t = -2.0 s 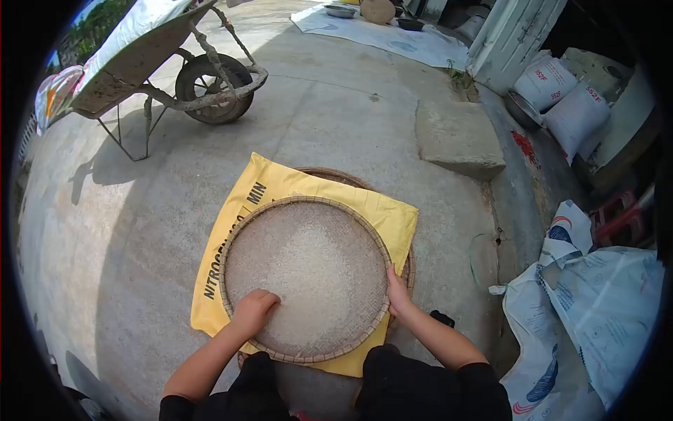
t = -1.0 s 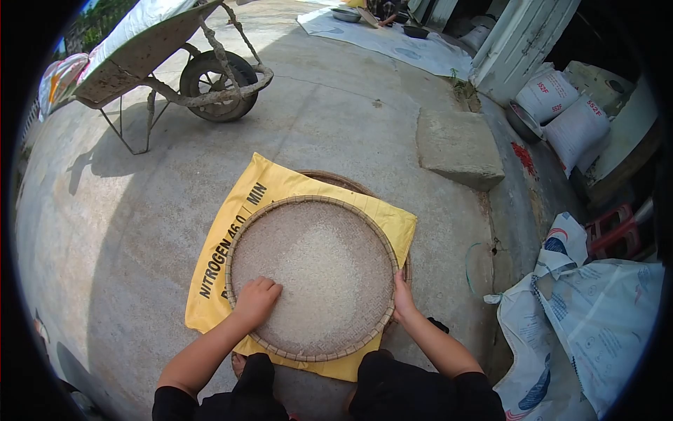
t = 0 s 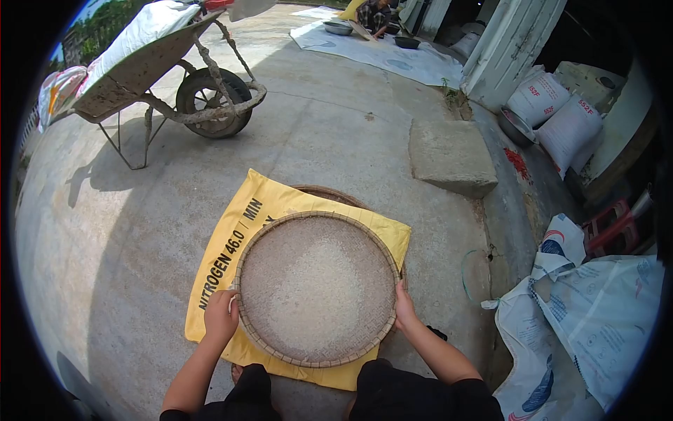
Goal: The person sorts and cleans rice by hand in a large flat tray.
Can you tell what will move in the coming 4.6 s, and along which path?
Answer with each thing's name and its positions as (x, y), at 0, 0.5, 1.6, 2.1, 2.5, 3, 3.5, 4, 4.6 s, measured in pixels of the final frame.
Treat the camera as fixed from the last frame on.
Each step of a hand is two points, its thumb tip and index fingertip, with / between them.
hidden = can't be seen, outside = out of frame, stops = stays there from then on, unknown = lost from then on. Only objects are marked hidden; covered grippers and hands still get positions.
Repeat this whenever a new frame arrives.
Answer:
left hand: (236, 304)/(234, 292) (286, 314)/(285, 309) (243, 299)/(243, 286) (282, 314)/(281, 311) (253, 307)/(250, 303) (241, 299)/(237, 294) (295, 303)/(297, 296) (237, 317)/(230, 297) (293, 308)/(292, 303)

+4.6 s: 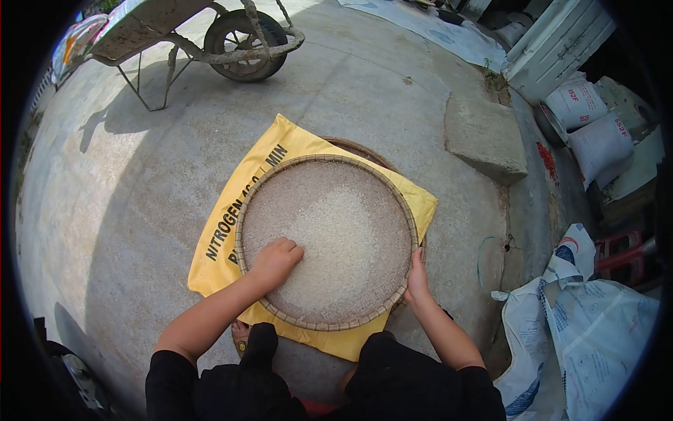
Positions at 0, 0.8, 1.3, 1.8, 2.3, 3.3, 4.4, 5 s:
left hand: (299, 262)/(298, 256) (280, 245)/(281, 233) (303, 262)/(303, 258) (241, 258)/(239, 254) (306, 246)/(307, 235) (300, 261)/(301, 254) (292, 261)/(290, 256) (265, 251)/(263, 247)

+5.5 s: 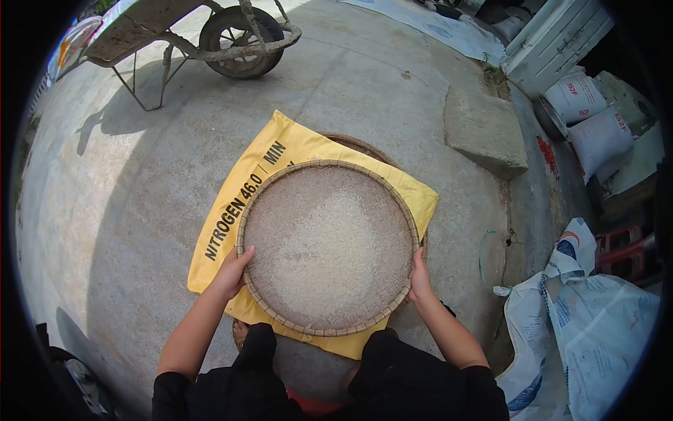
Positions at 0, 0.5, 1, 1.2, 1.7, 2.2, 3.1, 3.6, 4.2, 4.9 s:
round woven bamboo tray of rice: (327, 247) (327, 245) (314, 239) (326, 246) (330, 242) (310, 239) (322, 239) (317, 237) (324, 237) (324, 239)
left hand: (254, 250)/(251, 245) (255, 265)/(252, 249) (242, 249)/(243, 235) (252, 257)/(250, 242) (255, 265)/(253, 243) (233, 252)/(237, 240) (238, 241)/(242, 236) (305, 268)/(305, 257) (248, 245)/(244, 243) (300, 270)/(300, 263)
right hand: (420, 248)/(402, 246) (412, 238)/(400, 241) (397, 244)/(395, 251) (406, 239)/(399, 244) (409, 238)/(404, 248) (396, 245)/(394, 253) (413, 240)/(397, 241) (410, 246)/(393, 244) (416, 246)/(400, 243) (416, 246)/(401, 242)

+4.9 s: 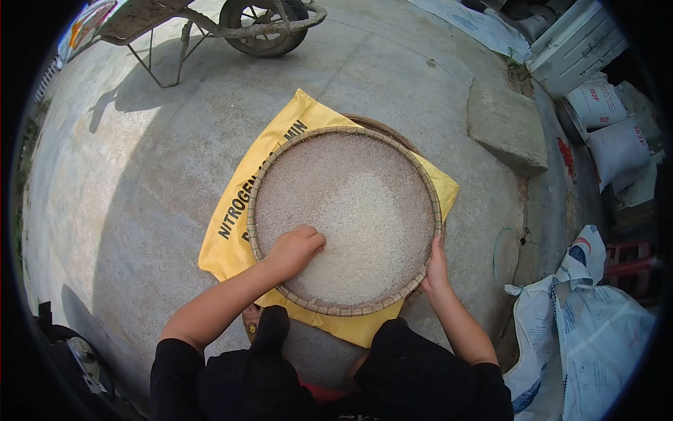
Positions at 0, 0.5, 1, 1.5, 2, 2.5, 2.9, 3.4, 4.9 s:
round woven bamboo tray of rice: (345, 221) (345, 221) (345, 220) (355, 222) (344, 228) (287, 258) (252, 245) (233, 224) (277, 218)
left hand: (319, 252)/(320, 244) (254, 242)/(250, 234) (318, 247)/(317, 240) (245, 242)/(242, 224) (271, 255)/(269, 236) (223, 293)/(223, 276) (189, 279)/(195, 267) (171, 257)/(179, 247) (210, 246)/(218, 236)

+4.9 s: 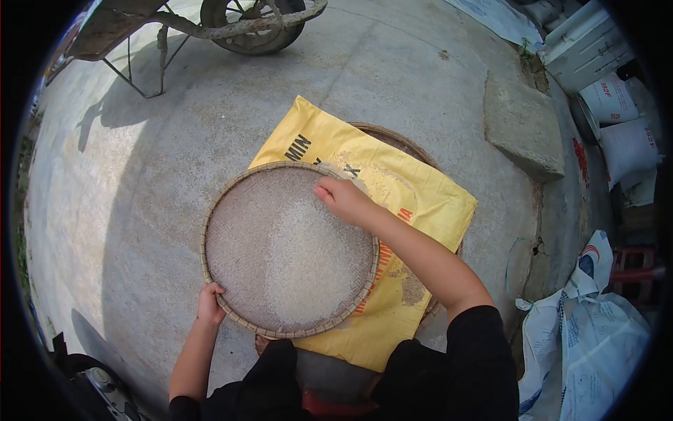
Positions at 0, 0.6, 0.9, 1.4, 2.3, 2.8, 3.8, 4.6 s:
round woven bamboo tray of rice: (289, 249) (312, 264) (322, 263) (323, 267) (351, 272) (355, 278) (343, 263) (325, 262)
left hand: (221, 289)/(227, 273) (234, 309)/(242, 288) (242, 310)/(252, 289) (240, 311)/(249, 289) (262, 279)/(266, 266) (269, 288)/(272, 274) (256, 315)/(263, 292) (248, 312)/(253, 290)
right hand: (314, 192)/(322, 196) (330, 276)/(328, 266) (336, 279)/(352, 276) (388, 286)/(403, 272) (436, 246)/(435, 256) (441, 251)/(442, 259) (401, 281)/(401, 272) (446, 298)/(449, 292)

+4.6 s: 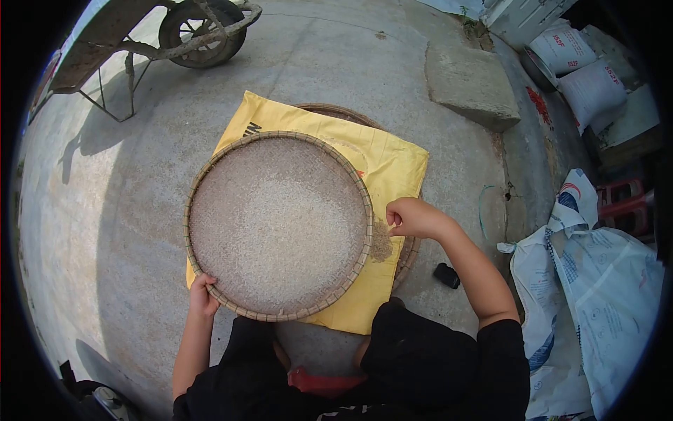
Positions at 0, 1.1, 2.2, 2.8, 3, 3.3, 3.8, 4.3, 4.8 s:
right hand: (394, 231)/(395, 225) (345, 203)/(346, 202) (319, 262)/(303, 244) (277, 299)/(254, 282) (288, 238)/(273, 220) (236, 224)/(233, 201) (254, 224)/(242, 208) (250, 253)/(248, 223) (321, 236)/(302, 220)

